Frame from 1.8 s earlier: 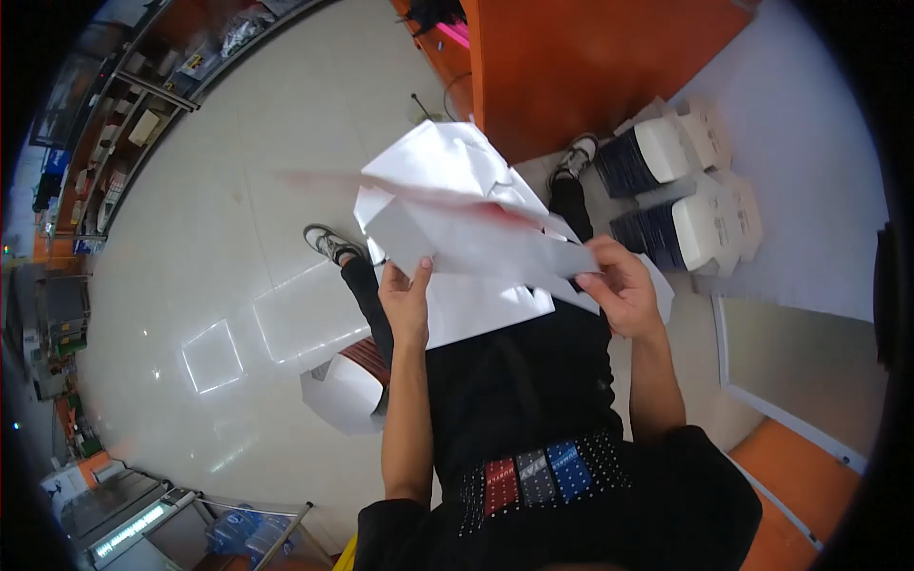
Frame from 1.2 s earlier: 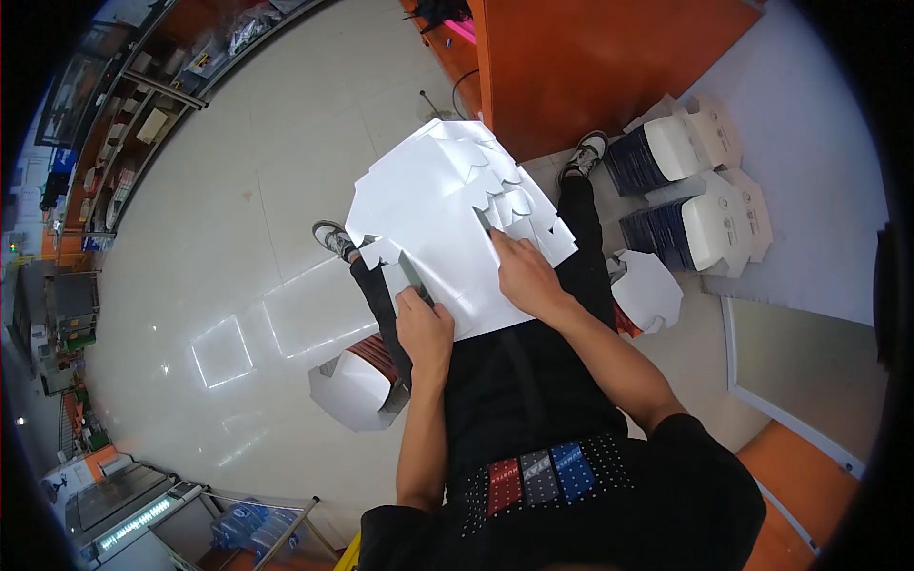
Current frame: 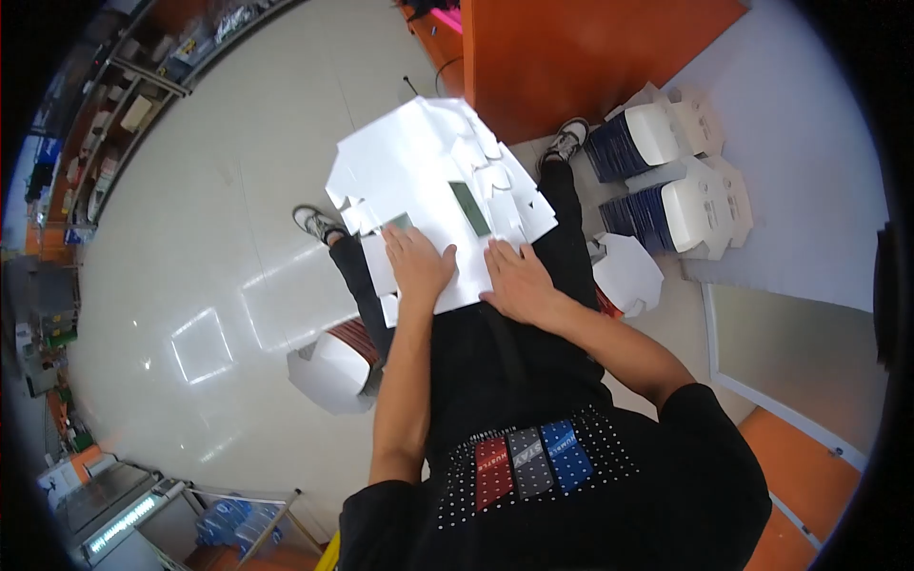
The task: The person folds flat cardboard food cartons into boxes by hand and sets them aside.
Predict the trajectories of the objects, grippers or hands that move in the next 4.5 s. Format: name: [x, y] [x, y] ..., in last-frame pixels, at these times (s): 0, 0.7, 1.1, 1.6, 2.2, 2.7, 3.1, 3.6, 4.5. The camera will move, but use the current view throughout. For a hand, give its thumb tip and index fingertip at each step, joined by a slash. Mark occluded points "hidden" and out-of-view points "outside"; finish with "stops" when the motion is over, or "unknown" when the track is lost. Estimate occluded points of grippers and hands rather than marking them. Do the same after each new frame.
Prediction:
red, green and white food carton: [436, 214] [432, 192] [380, 197] [361, 241] [352, 296] [361, 314] [391, 316] [387, 319] [420, 246]
left hand: [452, 245]/[411, 231] [436, 198]/[449, 193] [381, 234]/[408, 212] [418, 265]/[438, 242] [477, 285]/[469, 257] [452, 283]/[441, 252] [414, 296]/[411, 260] [405, 295]/[405, 256] [454, 283]/[425, 254]
right hand: [484, 291]/[490, 251] [502, 284]/[513, 248] [489, 291]/[470, 274] [474, 275]/[462, 257] [449, 311]/[424, 293] [454, 305]/[438, 281] [462, 303]/[452, 279] [451, 295]/[437, 272] [486, 216]/[486, 198]

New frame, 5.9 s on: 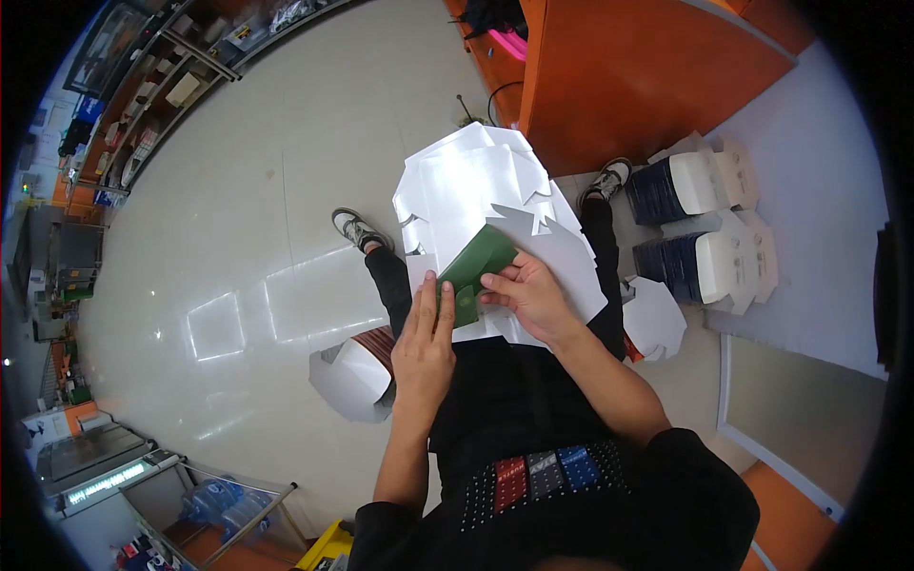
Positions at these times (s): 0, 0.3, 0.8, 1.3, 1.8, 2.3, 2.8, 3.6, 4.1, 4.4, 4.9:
red, green and white food carton: [514, 271] [516, 280] [524, 281] [531, 278] [533, 286] [531, 278] [526, 288] [519, 285] [598, 367] [578, 280] [682, 300]
left hand: [434, 329]/[447, 283] [435, 339]/[454, 294] [460, 340]/[477, 302] [479, 342]/[487, 301] [482, 332]/[480, 290] [486, 305]/[473, 269] [481, 303]/[472, 272] [462, 294]/[455, 270] [530, 279]/[537, 280] [535, 273]/[536, 273] [483, 345]/[490, 312]
right hand: [485, 276]/[477, 253] [478, 293]/[473, 270] [485, 301]/[478, 289] [509, 289]/[497, 286] [513, 297]/[499, 295] [542, 272]/[549, 241] [532, 288]/[527, 272] [503, 351]/[505, 313] [565, 367]/[565, 336] [572, 340]/[564, 325] [653, 321]/[660, 306]

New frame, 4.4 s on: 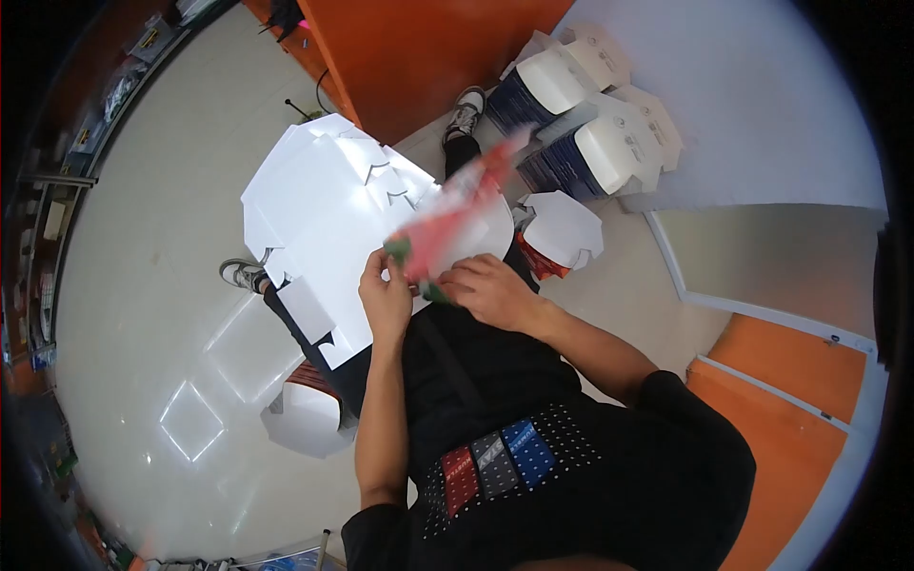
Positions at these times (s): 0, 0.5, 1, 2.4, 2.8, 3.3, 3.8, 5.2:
red, green and white food carton: [450, 236] [581, 202] [563, 224] stops
red, green and white food carton: [331, 243] [331, 243] [343, 242] [341, 246] [338, 242] [338, 236] [315, 254] [260, 314]
left hand: [396, 252]/[401, 250] [385, 343]/[375, 309] [359, 339]/[358, 320] [375, 299]/[337, 279] [375, 258]/[330, 248] [375, 241]/[371, 245] [308, 291]/[305, 267] [294, 339]/[308, 313]
right hand: [467, 301]/[451, 290] [558, 236]/[559, 218] [437, 242]/[437, 219] [366, 292]/[371, 241] [397, 308]/[397, 265] [442, 294]/[445, 247] [401, 333]/[380, 316] [365, 344]/[336, 336]

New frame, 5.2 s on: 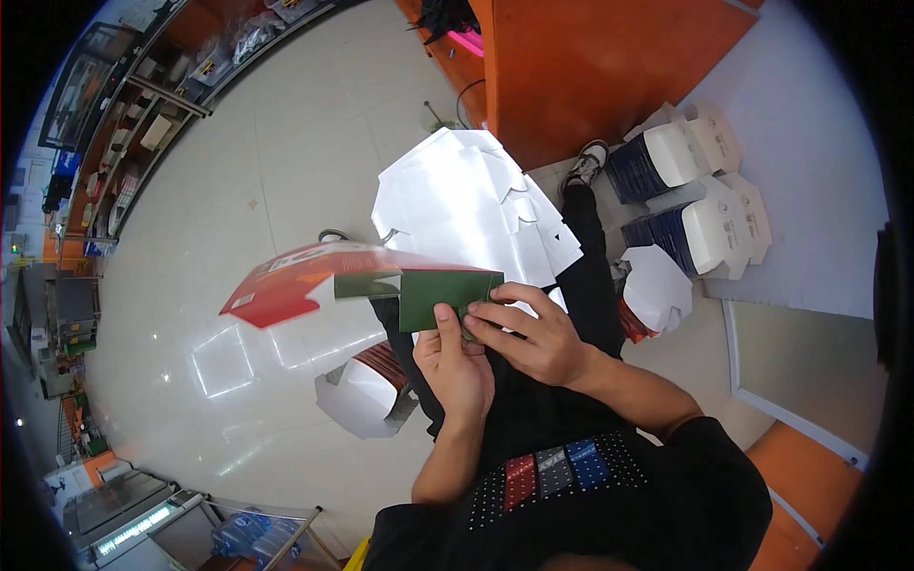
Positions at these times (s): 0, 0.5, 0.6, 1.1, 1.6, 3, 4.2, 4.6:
red, green and white food carton: [393, 283] [387, 305] [390, 304] [435, 352] [425, 361] [497, 254] [528, 281] [533, 289]
left hand: [434, 312]/[454, 294] [487, 314]/[486, 300] [503, 320]/[500, 305] [491, 328]/[482, 311] [462, 333]/[462, 305] [423, 321]/[342, 359] [459, 347]/[473, 321] [468, 344]/[481, 318]
right hand: [490, 338]/[471, 322] [489, 323]/[487, 276] [479, 320]/[471, 284] [488, 333]/[483, 317] [489, 354]/[481, 335] [584, 264]/[572, 247] [504, 273]/[497, 261] [512, 303]/[506, 281]

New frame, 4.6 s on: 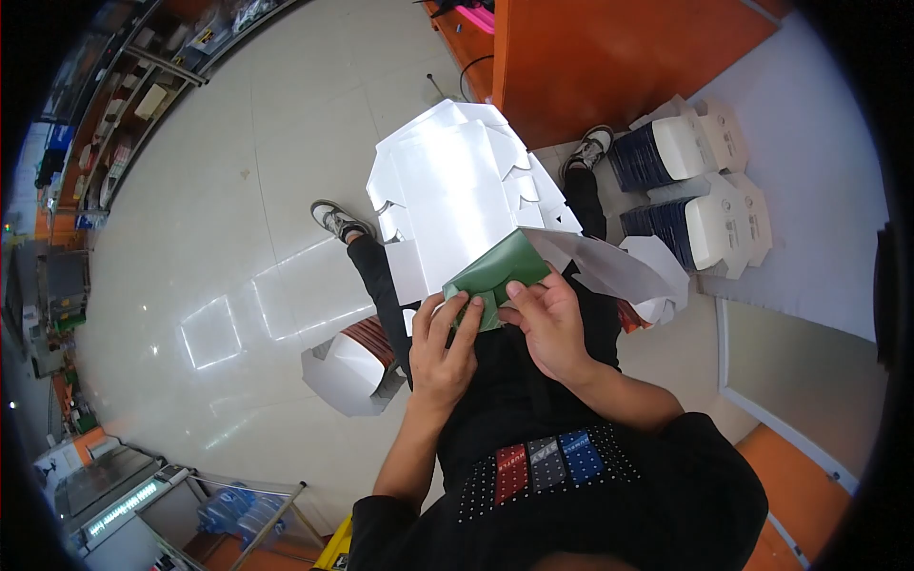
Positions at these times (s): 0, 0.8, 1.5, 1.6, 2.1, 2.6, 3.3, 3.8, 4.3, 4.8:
red, green and white food carton: [536, 271] [547, 270] [555, 271] [565, 276] [555, 281] [665, 243] [657, 271] stops
left hand: [463, 325]/[478, 298] [519, 304]/[491, 249] [502, 294]/[487, 260] [504, 292]/[489, 260] [496, 287]/[483, 262] [487, 270]/[481, 254] [383, 285]/[359, 279] [373, 280]/[361, 272] stops
right hand: [512, 285]/[506, 261] [533, 287]/[529, 263] [558, 293]/[544, 281] [553, 296]/[539, 287] [524, 331]/[524, 302] [629, 288]/[627, 271] [539, 267]/[557, 231] [536, 275]/[556, 234] stops

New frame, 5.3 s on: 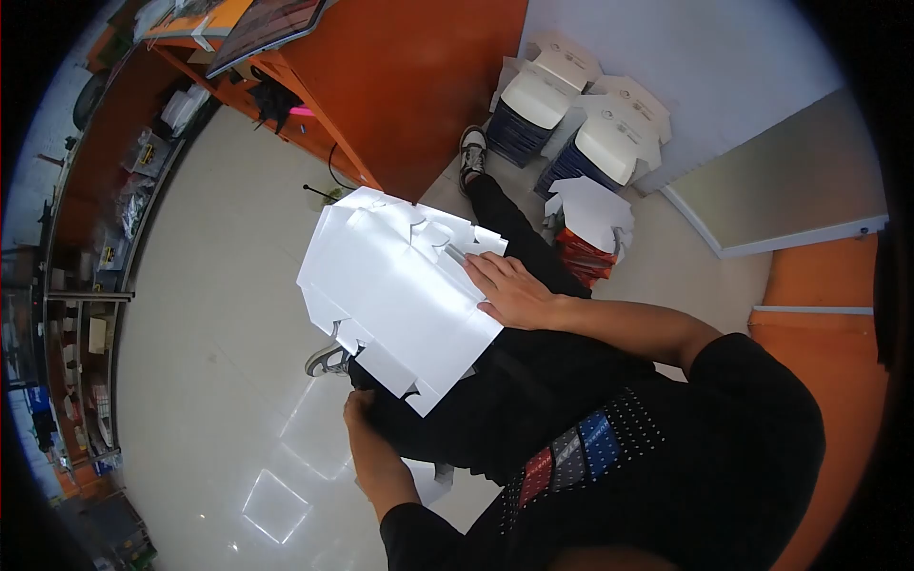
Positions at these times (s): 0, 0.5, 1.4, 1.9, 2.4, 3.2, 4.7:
left hand: [366, 389]/[359, 395] [360, 388]/[353, 395] [380, 385]/[373, 383] [408, 380]/[380, 377] [407, 378]/[380, 379] [413, 366]/[383, 360] [430, 302]/[391, 300]
right hand: [484, 306]/[468, 262] [480, 326]/[457, 290] [457, 337]/[443, 292] unknown

